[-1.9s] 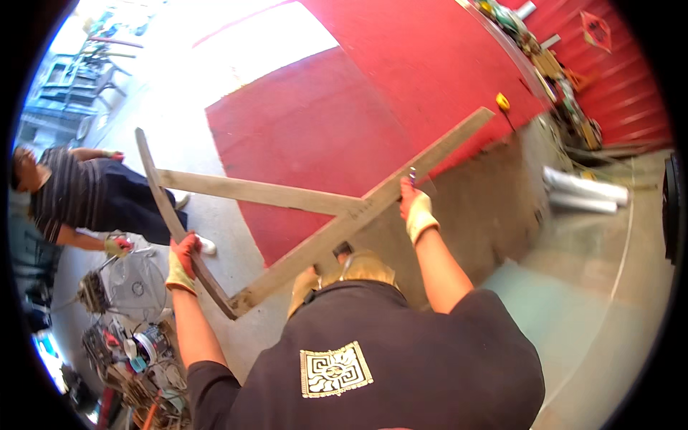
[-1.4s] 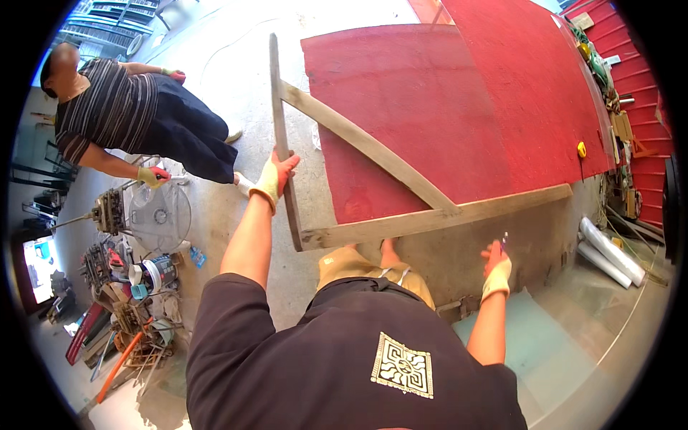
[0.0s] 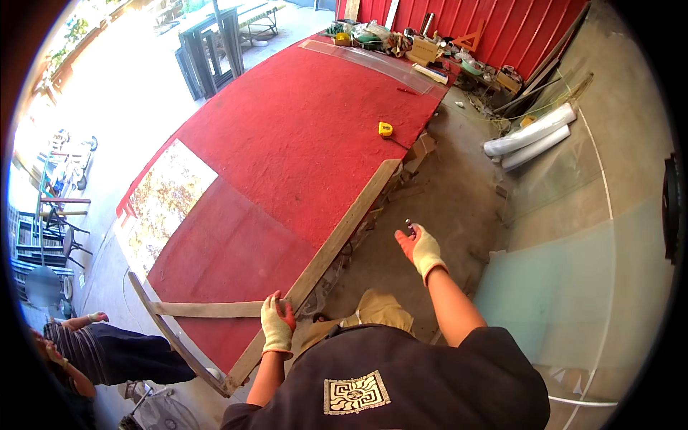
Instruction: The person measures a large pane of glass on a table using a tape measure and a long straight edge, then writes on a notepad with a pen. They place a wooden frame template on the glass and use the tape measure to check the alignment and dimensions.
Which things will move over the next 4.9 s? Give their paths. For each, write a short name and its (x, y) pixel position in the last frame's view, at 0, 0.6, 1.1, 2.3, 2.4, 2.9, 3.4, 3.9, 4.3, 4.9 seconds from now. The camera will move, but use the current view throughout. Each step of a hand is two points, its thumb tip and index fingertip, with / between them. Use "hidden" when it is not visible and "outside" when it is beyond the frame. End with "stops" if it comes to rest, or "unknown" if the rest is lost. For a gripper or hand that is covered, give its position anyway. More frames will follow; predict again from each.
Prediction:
yellow tape measure: (385, 129) (384, 128) (376, 128) (297, 426) outside outside outside outside (181, 420) outside
small purple pen-style glass cutter: (411, 228) (392, 128) (376, 122) (283, 429) outside outside outside (184, 428) (181, 411) (230, 415)
left hand: (287, 306)/(277, 293) (308, 312)/(295, 308) (356, 318)/(343, 320) (300, 425)/(290, 419) outside/(284, 426) outside outside outside (158, 418)/(166, 415) (102, 376)/(107, 372)
right hand: (398, 234)/(412, 228) (383, 136)/(397, 128) (369, 130)/(376, 126) outside/(276, 428) outside outside outside outside (179, 415)/(188, 415) (228, 422)/(236, 424)

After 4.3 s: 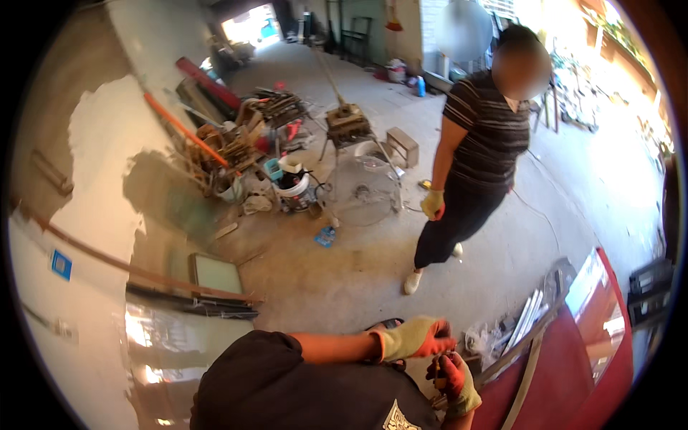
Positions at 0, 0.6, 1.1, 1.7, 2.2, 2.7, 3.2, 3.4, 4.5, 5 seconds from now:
wooden T-square frame with diagonal brace: (527, 382) (527, 382) (527, 382) (527, 382) (509, 398) stops
yellow tape measure: (441, 371) (422, 400) outside outside outside outside outside stops
small purple pen-style glass cutter: (444, 358) (413, 401) (415, 426) outside outside outside outside outside outside outside
left hand: (455, 338)/(447, 336) (493, 202)/(494, 213) (511, 376)/(497, 381) (544, 348)/(538, 345) (503, 356)/(503, 333) (505, 342)/(501, 328) (503, 344)/(495, 338) (497, 356)/(489, 348) (504, 339)/(498, 337) (504, 338)/(499, 337)
right hand: (442, 358)/(434, 361) (405, 397)/(397, 398) (412, 422)/(402, 419) outside outside outside outside outside outside outside

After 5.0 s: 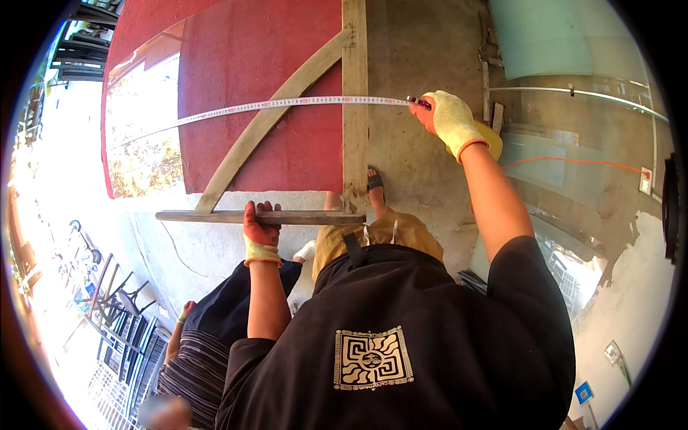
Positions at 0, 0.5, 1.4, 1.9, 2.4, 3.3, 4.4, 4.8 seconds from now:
yellow tape measure: (425, 112) (423, 112) (422, 110) (424, 112) (422, 111) (435, 132) outside outside
small purple pen-style glass cutter: (418, 102) (417, 101) (416, 101) (418, 102) (417, 103) (417, 109) outside outside
left hand: (249, 204)/(254, 205) (257, 204)/(259, 207) (258, 206)/(261, 207) (255, 206)/(258, 207) (252, 207)/(255, 207) (242, 217)/(232, 229) outside outside
right hand: (414, 106)/(427, 112) (413, 104)/(426, 110) (412, 104)/(424, 109) (414, 106)/(427, 112) (413, 109)/(425, 112) (415, 122)/(418, 123) outside/(474, 10) outside

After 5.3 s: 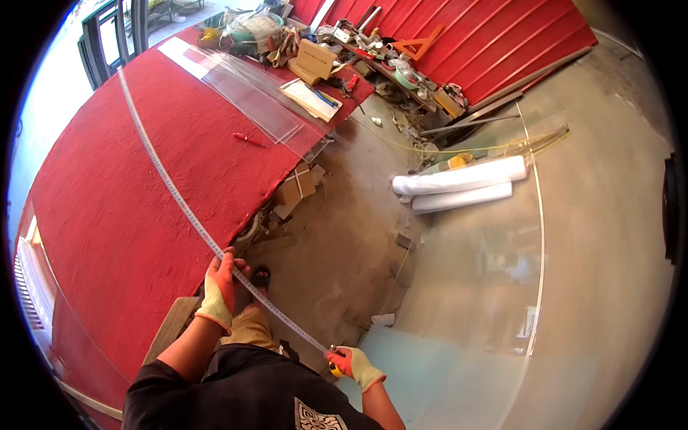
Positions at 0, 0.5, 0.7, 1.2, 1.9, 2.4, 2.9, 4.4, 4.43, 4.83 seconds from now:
yellow tape measure: (337, 368) (360, 298) (365, 282) (358, 266) (261, 355) (196, 399) (161, 409) outside outside outside
small purple pen-style glass cutter: (337, 350) (360, 293) (360, 278) (336, 254) (237, 346) (175, 389) (143, 396) outside outside outside
left hand: (226, 252)/(231, 249) (241, 186)/(244, 186) (237, 183)/(238, 182) (249, 296)/(242, 288) outside outside outside outside outside (111, 429)/(113, 425)
right hand: (325, 354)/(330, 357) (350, 295)/(353, 302) (349, 282)/(352, 288) (340, 271)/(343, 277) (240, 355)/(247, 359) (176, 395)/(184, 400) (144, 403)/(152, 409) outside outside outside

